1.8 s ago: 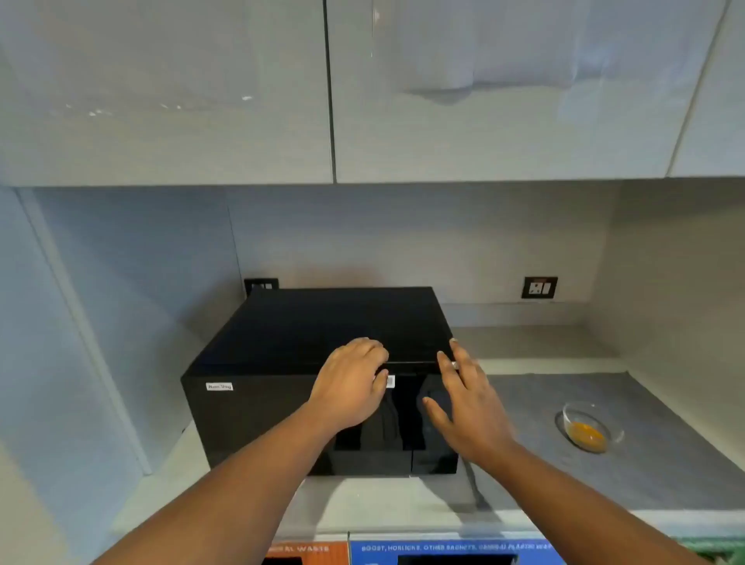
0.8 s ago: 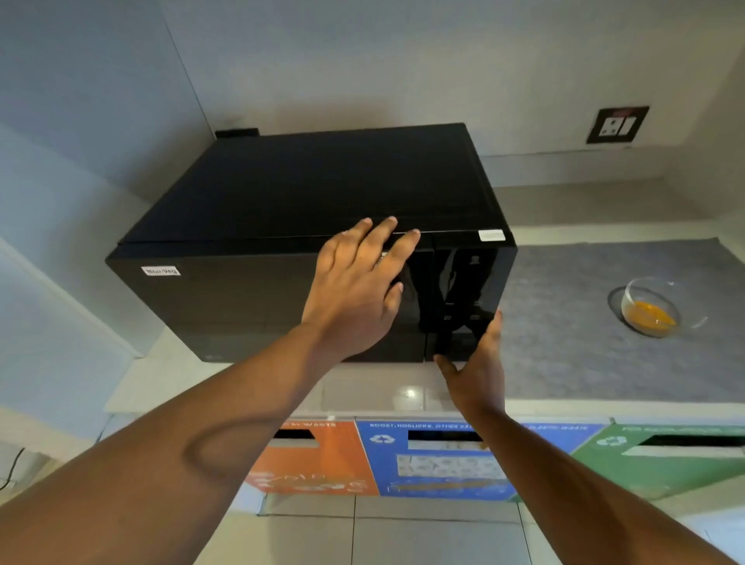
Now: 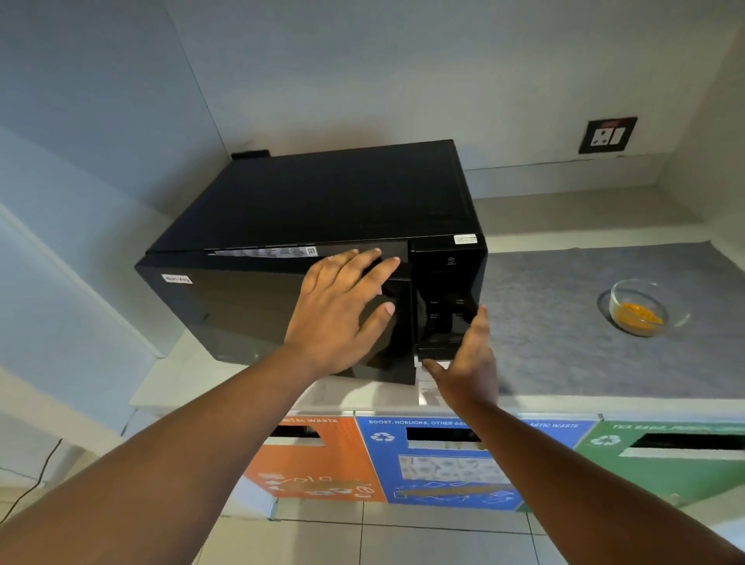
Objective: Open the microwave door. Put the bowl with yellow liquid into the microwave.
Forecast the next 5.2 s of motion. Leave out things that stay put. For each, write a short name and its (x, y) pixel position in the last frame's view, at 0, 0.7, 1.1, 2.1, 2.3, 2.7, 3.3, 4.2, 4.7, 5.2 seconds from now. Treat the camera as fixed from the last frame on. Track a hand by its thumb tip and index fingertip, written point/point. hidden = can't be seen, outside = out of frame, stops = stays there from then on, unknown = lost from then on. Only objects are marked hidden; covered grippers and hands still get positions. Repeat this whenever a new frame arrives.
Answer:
black microwave door: (285, 317) (277, 362) (258, 378) (142, 432) (129, 434) (130, 428) (118, 399) stops
glass bowl with yellow liquid: (641, 309) (641, 309) (641, 309) (641, 309) (641, 309) (641, 309) (641, 309) (641, 309) (644, 308) (614, 337)
left hand: (387, 303)/(390, 259) (344, 314)/(346, 347) (280, 338)/(265, 308) (112, 362)/(87, 307) (103, 365)/(79, 304) (108, 372)/(90, 303) (288, 356)/(283, 281) (619, 290)/(592, 274) (613, 287)/(623, 301) (586, 314)/(584, 320)
right hand: (421, 360)/(476, 304) (397, 297)/(389, 226) (395, 303)/(382, 227) (347, 311)/(358, 228) (344, 313)/(357, 229) (333, 317)/(351, 236) (416, 334)/(437, 262) (685, 295)/(697, 293) (694, 305)/(665, 304) (664, 338)/(631, 332)

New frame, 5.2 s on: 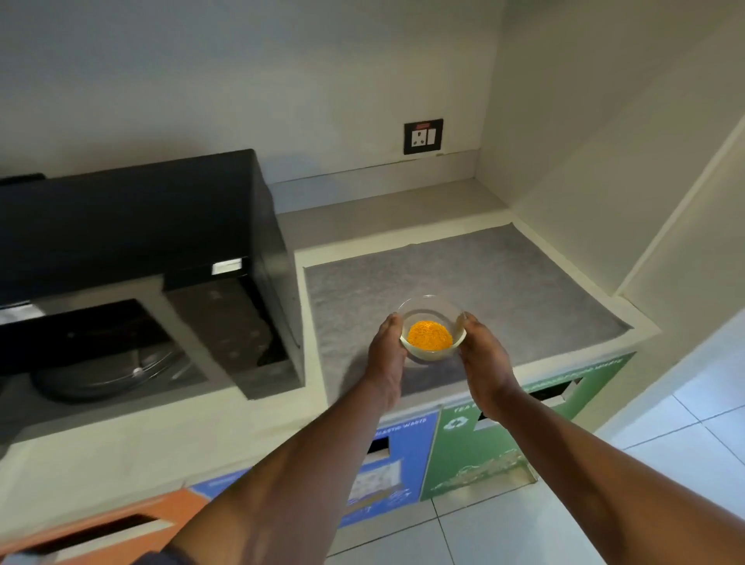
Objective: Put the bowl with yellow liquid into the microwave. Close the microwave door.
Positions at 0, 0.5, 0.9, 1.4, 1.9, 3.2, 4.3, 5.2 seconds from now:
black microwave door: outside outside outside outside outside outside (76, 410) (88, 379)
glass bowl with yellow liquid: (431, 330) (213, 451) (73, 419) (110, 333) (100, 331) outside hidden hidden
left hand: (399, 315)/(408, 318) (172, 439)/(197, 418) (26, 427)/(40, 403) (82, 331)/(93, 327) (75, 334)/(86, 325) outside (28, 343)/(55, 295) (133, 301)/(135, 251)
right hand: (463, 325)/(441, 323) (234, 466)/(199, 468) (72, 428)/(72, 403) (128, 323)/(115, 328) (105, 316)/(107, 315) (99, 371)/(136, 303) (148, 312)/(159, 270) (172, 313)/(173, 275)

